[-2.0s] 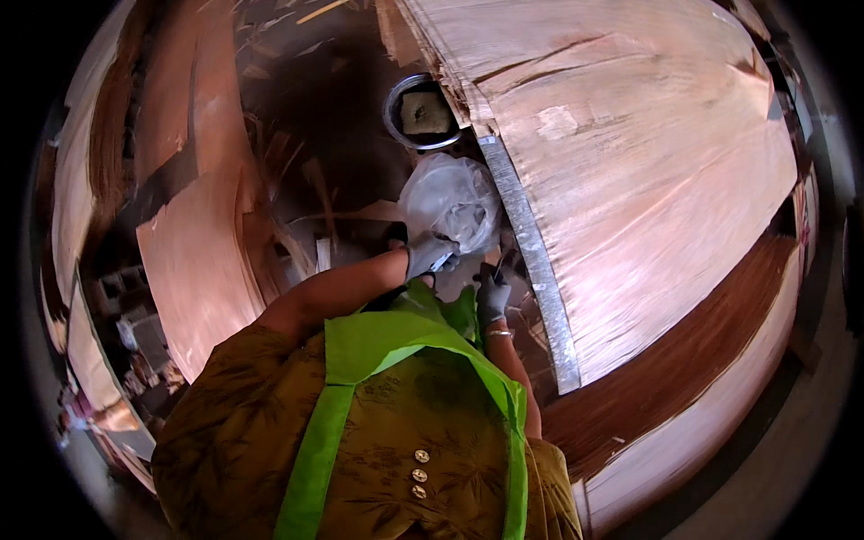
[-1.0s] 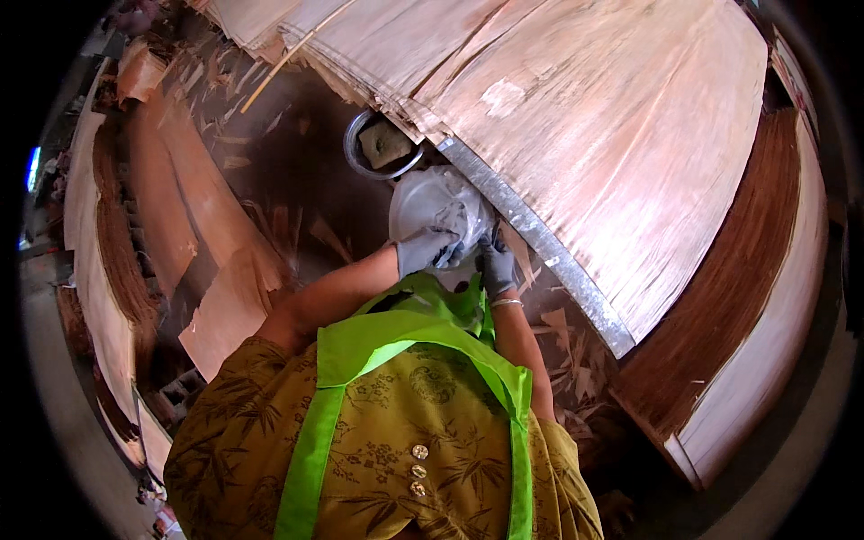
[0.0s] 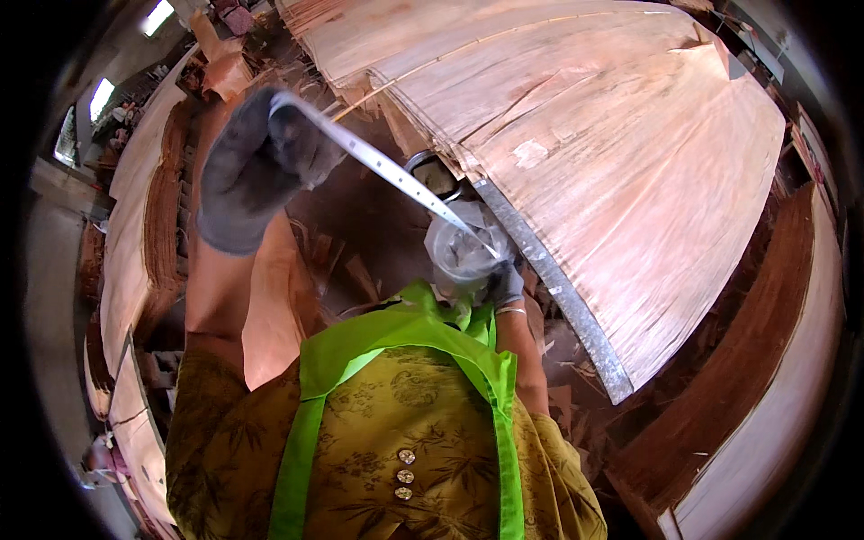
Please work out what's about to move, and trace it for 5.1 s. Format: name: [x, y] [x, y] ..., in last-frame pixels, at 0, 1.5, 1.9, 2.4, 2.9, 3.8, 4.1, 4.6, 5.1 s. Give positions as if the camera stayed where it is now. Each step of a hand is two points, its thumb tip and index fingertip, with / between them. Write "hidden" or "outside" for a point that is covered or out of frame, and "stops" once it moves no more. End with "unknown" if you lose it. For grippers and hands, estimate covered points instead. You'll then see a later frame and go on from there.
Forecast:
white perforated paper tape strip: [391, 171] [257, 327] [376, 323] hidden hidden hidden hidden hidden hidden
white perforated paper tape strip: hidden hidden hidden hidden hidden hidden hidden [461, 249] [435, 246]
flat black knife: hidden hidden hidden hidden hidden hidden [515, 286] [569, 270] [624, 252]
left hand: [240, 112]/[279, 136] [70, 356]/[81, 355] [177, 281]/[175, 267] [472, 269]/[483, 268] [480, 261]/[479, 263] [475, 250]/[484, 243] [486, 261]/[496, 256] [435, 220]/[439, 208] [363, 195]/[368, 186]
right hand: [507, 254]/[497, 256] [452, 256]/[442, 264] [474, 267]/[467, 270] [468, 267]/[466, 271] [484, 265]/[479, 272] [498, 263]/[493, 267] [499, 283]/[493, 282] [476, 283]/[470, 279] [504, 297]/[496, 303]

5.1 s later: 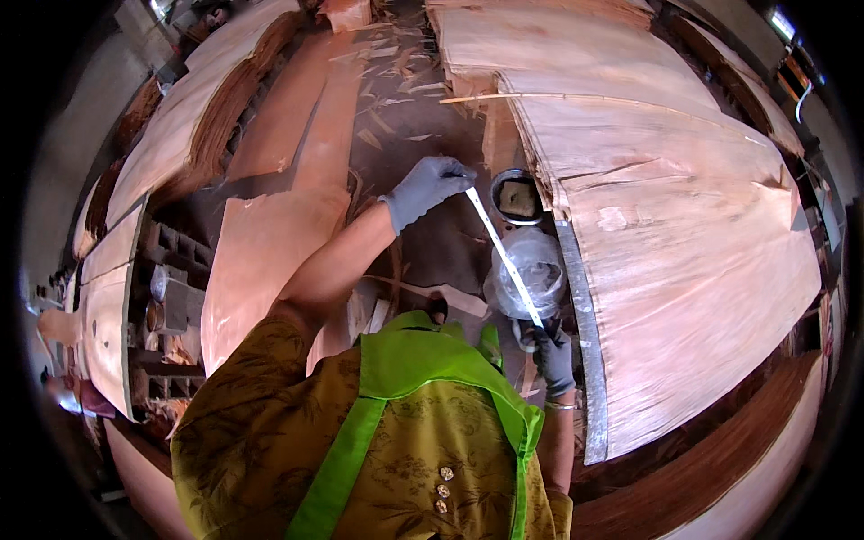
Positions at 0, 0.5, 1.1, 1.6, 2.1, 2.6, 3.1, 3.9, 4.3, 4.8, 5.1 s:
white perforated paper tape strip: [505, 259] [575, 249] [561, 254] [405, 164] [366, 167] [466, 262] [583, 380] [617, 311] [618, 312] [614, 317] [617, 309]
flat black knife: [652, 328] [696, 329] [527, 230] [507, 244] [480, 262] [552, 432] [640, 418] [641, 301] [640, 303] [639, 303] [639, 292]
left hand: [466, 186]/[471, 180] [496, 192]/[494, 186] [506, 201]/[504, 194] [361, 146]/[362, 146] [433, 242]/[434, 234] [575, 416]/[587, 406] [615, 265]/[617, 260] [608, 179]/[608, 171] [620, 180]/[618, 176] [599, 155]/[600, 151] [562, 189]/[558, 179]
right hand: [539, 327]/[531, 330] [719, 307]/[711, 302] [524, 213]/[521, 213] [509, 209]/[512, 209] [472, 268]/[478, 244] [555, 417]/[564, 410] [633, 408]/[632, 405] [636, 286]/[631, 287] [634, 288]/[628, 286] [634, 286]/[628, 287] [631, 278]/[627, 280]

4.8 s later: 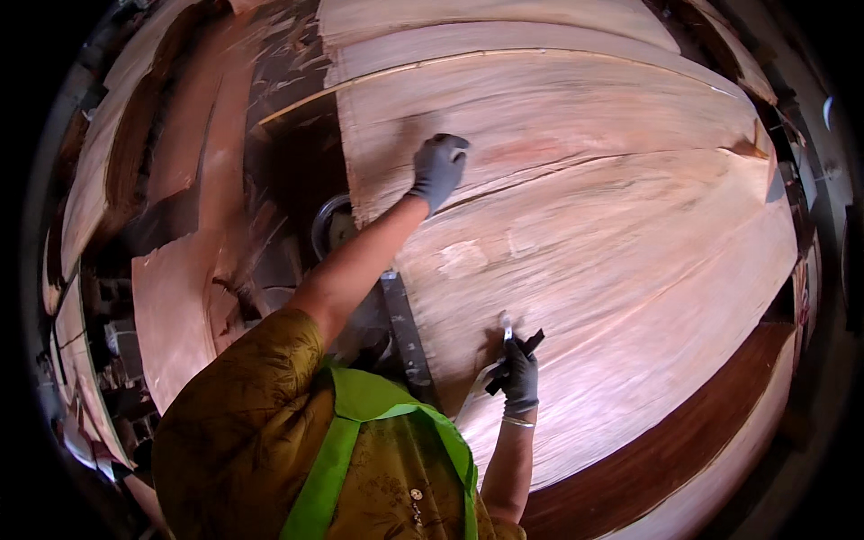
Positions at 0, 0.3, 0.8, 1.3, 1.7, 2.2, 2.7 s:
white perforated paper tape strip: [477, 381] [472, 381] [458, 355] [451, 341] [441, 341] [439, 342] [437, 352]
flat black knife: [516, 360] [508, 358] [493, 310] [483, 288] [467, 249] [466, 251] [455, 262]
left hand: [461, 155]/[463, 149] [395, 224]/[389, 211] [416, 223]/[416, 214] [415, 215]/[412, 202] [414, 219]/[415, 213] [425, 226]/[435, 208] [423, 238]/[436, 222]
right hand: [510, 340]/[505, 336] [497, 339]/[493, 339] [481, 293]/[477, 294] [466, 272]/[463, 276] [449, 231]/[446, 236] [453, 233]/[451, 239] [440, 246]/[437, 253]

